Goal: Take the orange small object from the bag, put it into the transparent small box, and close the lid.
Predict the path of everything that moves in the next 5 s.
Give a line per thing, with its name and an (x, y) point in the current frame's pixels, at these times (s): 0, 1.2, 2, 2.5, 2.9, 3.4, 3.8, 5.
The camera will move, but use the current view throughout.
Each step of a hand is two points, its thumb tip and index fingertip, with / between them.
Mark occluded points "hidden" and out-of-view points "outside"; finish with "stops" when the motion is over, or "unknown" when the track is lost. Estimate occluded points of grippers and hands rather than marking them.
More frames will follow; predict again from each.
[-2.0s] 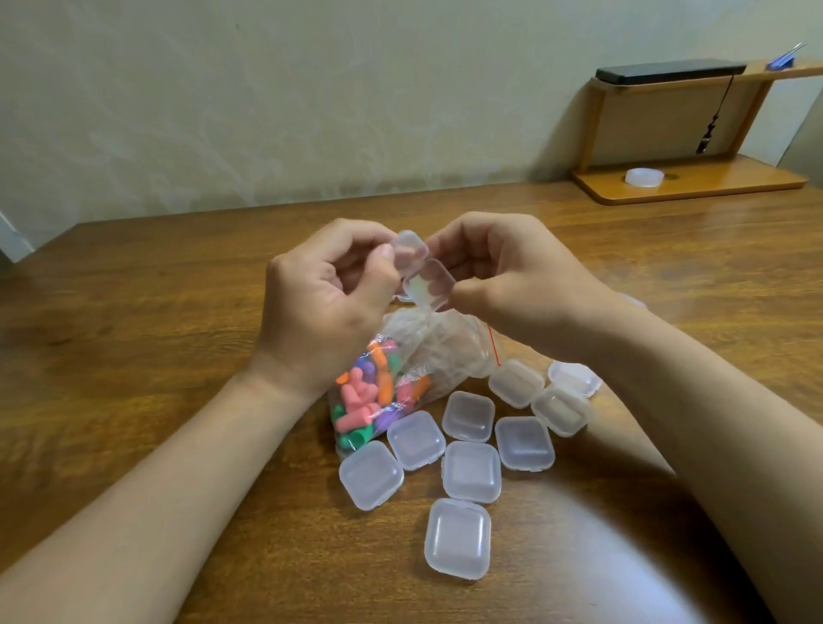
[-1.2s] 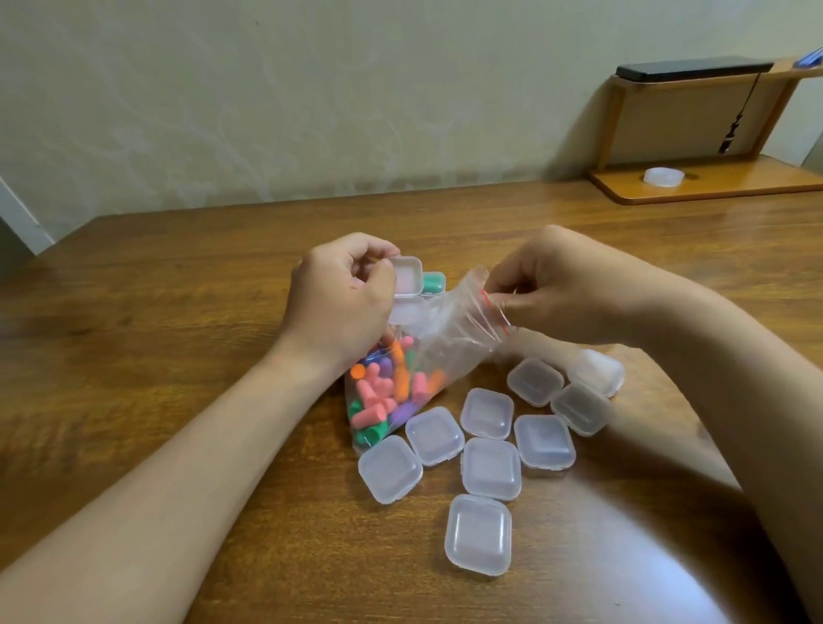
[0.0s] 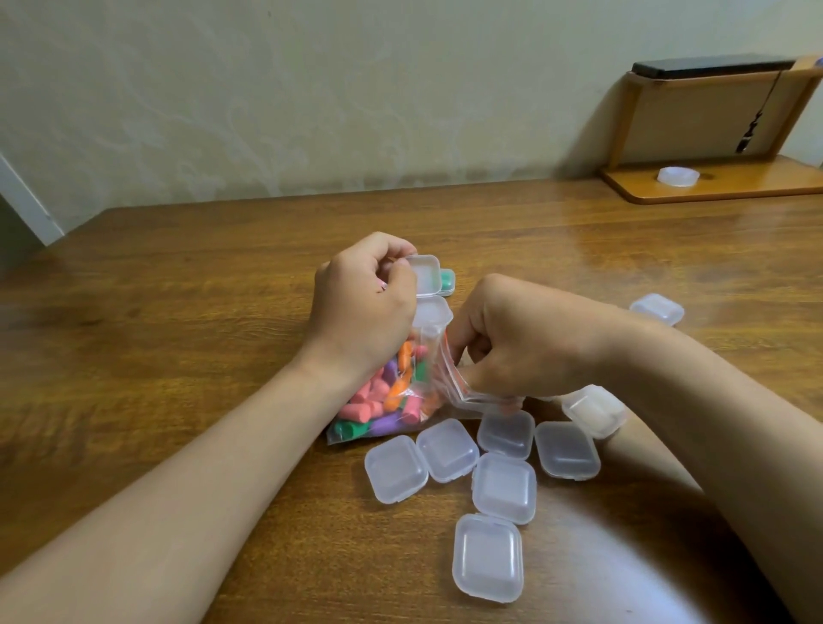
small transparent hinged box: (427, 292) (426, 285) (443, 261) (442, 258) (436, 262) (415, 267) (408, 270) (402, 272)
orange foam earplug: hidden (480, 306) (452, 274) (456, 274) (445, 268) (425, 273) (422, 279) (417, 279)
clear zip bag of colorful earplugs: (405, 383) (424, 361) (438, 366) (438, 366) (438, 366) (436, 365) (427, 355) (426, 357)
left hand: (395, 258)/(418, 254) (397, 246)/(415, 237) (419, 246)/(425, 216) (439, 262)/(432, 228) (445, 274)/(418, 225) (417, 273)/(396, 235) (418, 280)/(397, 238) (411, 277)/(397, 243)
right hand: (455, 375)/(445, 393) (494, 295)/(482, 292) (464, 268)/(462, 272) (461, 272)/(467, 274) (498, 242)/(490, 252) (495, 325)/(506, 324) (473, 317)/(441, 310) (467, 311)/(465, 331)

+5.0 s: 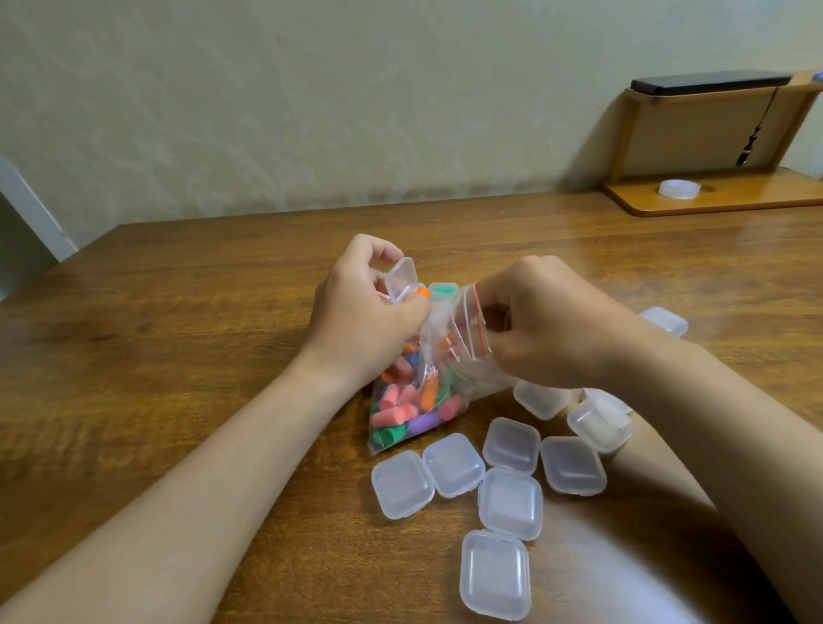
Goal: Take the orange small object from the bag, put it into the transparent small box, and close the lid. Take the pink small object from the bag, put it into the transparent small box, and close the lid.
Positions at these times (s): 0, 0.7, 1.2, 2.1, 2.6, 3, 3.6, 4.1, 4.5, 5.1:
small transparent hinged box: (408, 287) (421, 272) (432, 265) (443, 267) (459, 264) (459, 272) (482, 267) (484, 294) (475, 294) (477, 298)
orange foam earplug: (422, 293) (437, 278) (446, 274) (448, 269) hidden hidden hidden hidden hidden hidden
orange foam earplug: (447, 344) (458, 283) (450, 297) hidden hidden hidden hidden hidden hidden hidden
left hand: (416, 292)/(403, 258) (436, 284)/(429, 257) (445, 274)/(443, 258) (452, 284)/(455, 257) (443, 279)/(459, 251) (443, 284)/(447, 265) (416, 288)/(427, 268) (422, 324)/(446, 332) (427, 327)/(452, 332) (425, 323)/(453, 306)
right hand: (472, 325)/(470, 346) (476, 284)/(461, 273) (465, 289)/(449, 281) (457, 282)/(456, 270) (464, 276)/(452, 245) (459, 281)/(454, 261) (483, 275)/(480, 252) (509, 288)/(490, 275) (507, 293)/(486, 278) (516, 291)/(491, 295)

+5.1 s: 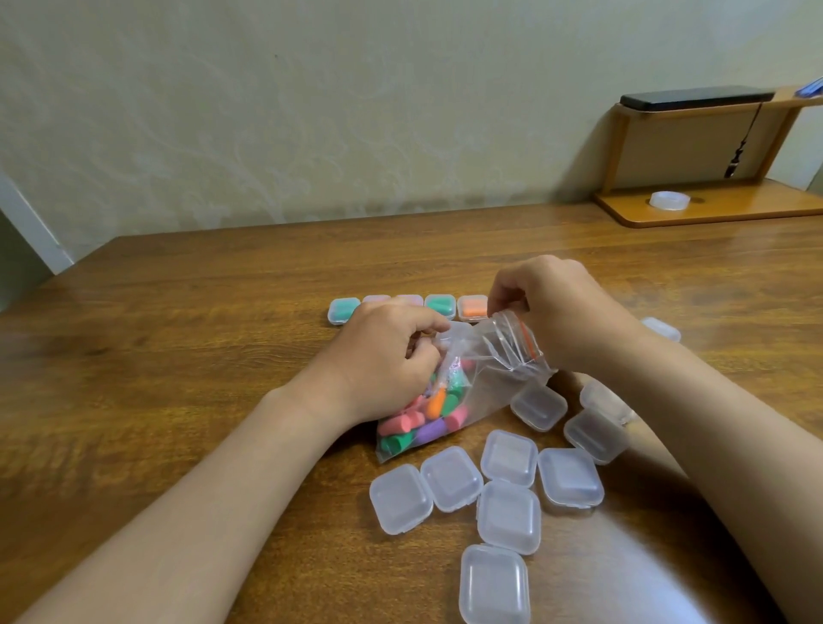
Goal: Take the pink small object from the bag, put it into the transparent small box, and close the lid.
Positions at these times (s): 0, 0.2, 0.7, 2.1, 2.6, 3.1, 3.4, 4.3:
small transparent hinged box: (458, 333) (458, 333) (449, 320) (457, 284) (462, 285) (456, 285) (436, 282) (444, 307)
left hand: (422, 335)/(450, 317) (424, 333)/(451, 312) (417, 321)/(450, 298) (458, 298)/(437, 275) (455, 302)/(446, 289) (419, 265)/(431, 253) (402, 258)/(417, 239) (418, 303)/(419, 256)
right hand: (512, 303)/(487, 307) (507, 316)/(475, 316) (496, 322)/(451, 310) (474, 291)/(453, 257) (469, 300)/(447, 253) (480, 307)/(438, 256) (470, 285)/(453, 251) (491, 353)/(482, 368)

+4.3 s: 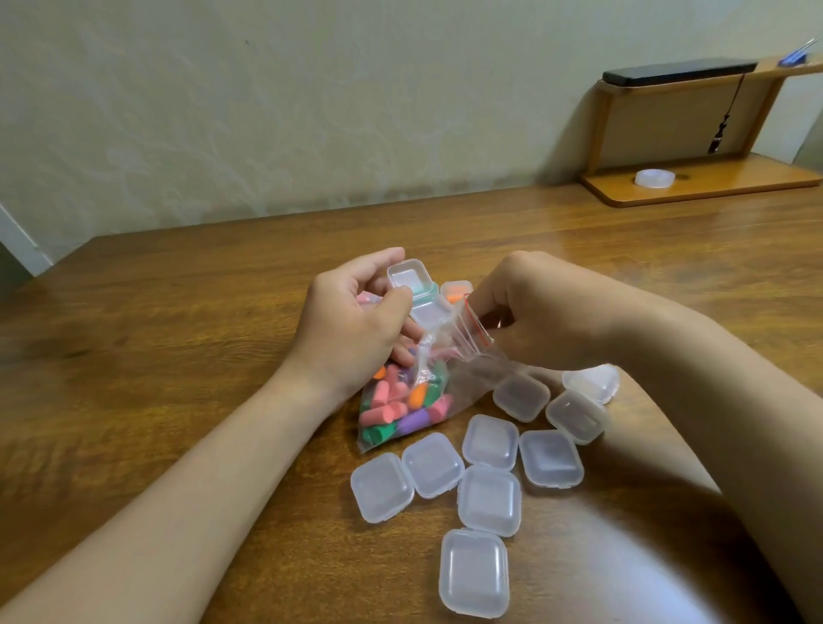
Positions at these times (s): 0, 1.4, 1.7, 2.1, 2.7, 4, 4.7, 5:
pink foam earplug: hidden hidden hidden (461, 287) (484, 214) (428, 303) stops
clear zip bag of colorful earplugs: (423, 378) (423, 373) (422, 373) (427, 367) (439, 354) (435, 367) (429, 365) (425, 376)
left hand: (397, 291)/(397, 243) (390, 296)/(398, 244) (388, 293)/(395, 244) (387, 295)/(396, 244) (390, 294)/(401, 241) (419, 309)/(422, 239) (421, 311)/(425, 251) (426, 311)/(426, 250)
right hand: (472, 339)/(463, 353) (460, 315)/(460, 328) (461, 302)/(451, 318) (477, 271)/(463, 276) (504, 208)/(496, 209) (487, 312)/(489, 302) (454, 327)/(470, 354) (450, 382)/(451, 376)

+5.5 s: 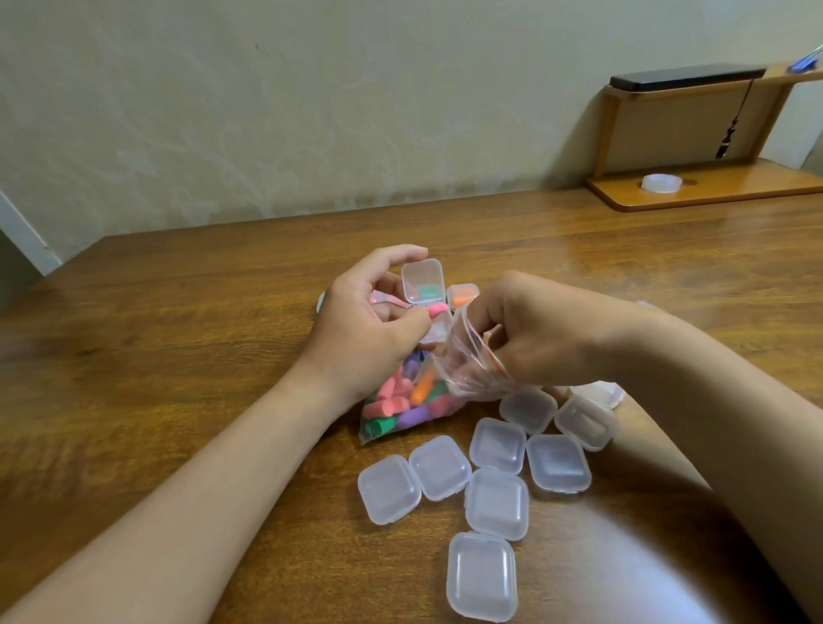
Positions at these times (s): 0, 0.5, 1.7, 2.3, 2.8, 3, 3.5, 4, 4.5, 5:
small transparent hinged box: (427, 300) (426, 299) (424, 298) (416, 289) (410, 271) (410, 268) (415, 267) (422, 265) (438, 264) (436, 265)
pink foam earplug: (437, 309) (436, 308) (431, 308) (425, 299) (423, 273) (424, 270) (429, 274) (431, 280) (435, 277) (439, 269)
pink foam earplug: hidden hidden (466, 357) (510, 266) (450, 268) (443, 276) (440, 293) (443, 286) (441, 286) (444, 275)
clear zip bag of colorful earplugs: (427, 380) (423, 383) (433, 371) (444, 353) (440, 367) stops
left hand: (431, 309)/(428, 253) (435, 309)/(426, 251) (427, 306)/(421, 251) (424, 295)/(395, 234) (426, 285)/(416, 272) (429, 282)/(418, 270) (429, 283)/(423, 270) (439, 300)/(433, 264) (447, 310)/(444, 246) (433, 273)/(442, 256)
right hand: (447, 378)/(443, 381) (467, 374)/(453, 380) (460, 358)/(473, 350) (515, 261)/(507, 256) (457, 272)/(460, 262) (444, 289)/(448, 278) (445, 293)/(437, 281) (441, 286)/(431, 263) (447, 276)/(438, 262) (463, 265)/(448, 227)

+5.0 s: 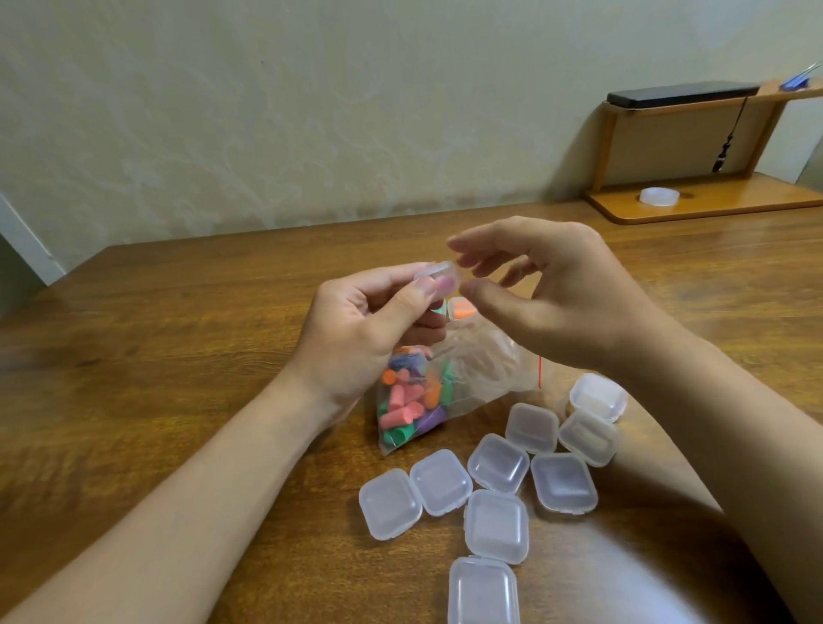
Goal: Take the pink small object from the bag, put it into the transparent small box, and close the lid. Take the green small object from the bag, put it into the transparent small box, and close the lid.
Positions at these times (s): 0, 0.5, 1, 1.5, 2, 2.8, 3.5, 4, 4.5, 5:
small transparent hinged box: (437, 280) (446, 289) (447, 290) (502, 291) (495, 306) (506, 307) (506, 307) (506, 307) hidden hidden
small transparent hinged box: (653, 332) (653, 332) (653, 332) (653, 332) (653, 332) (653, 332) (664, 340) (519, 288) (472, 290) (471, 299)
left hand: (434, 287)/(443, 271) (434, 300)/(439, 277) (436, 306)/(433, 270) (445, 340)/(462, 340) (437, 356)/(465, 353) (443, 333)/(455, 335) (452, 335)/(463, 328) (484, 317)/(462, 278) (451, 309)/(448, 282) (449, 305)/(449, 295)
right hand: (464, 280)/(448, 243) (449, 294)/(443, 272) (457, 286)/(448, 269) (512, 297)/(507, 281) (504, 316)/(496, 296) (593, 298)/(577, 285) (607, 328)/(598, 306) (505, 285)/(493, 261) (484, 297)/(466, 273) (467, 304)/(455, 285)

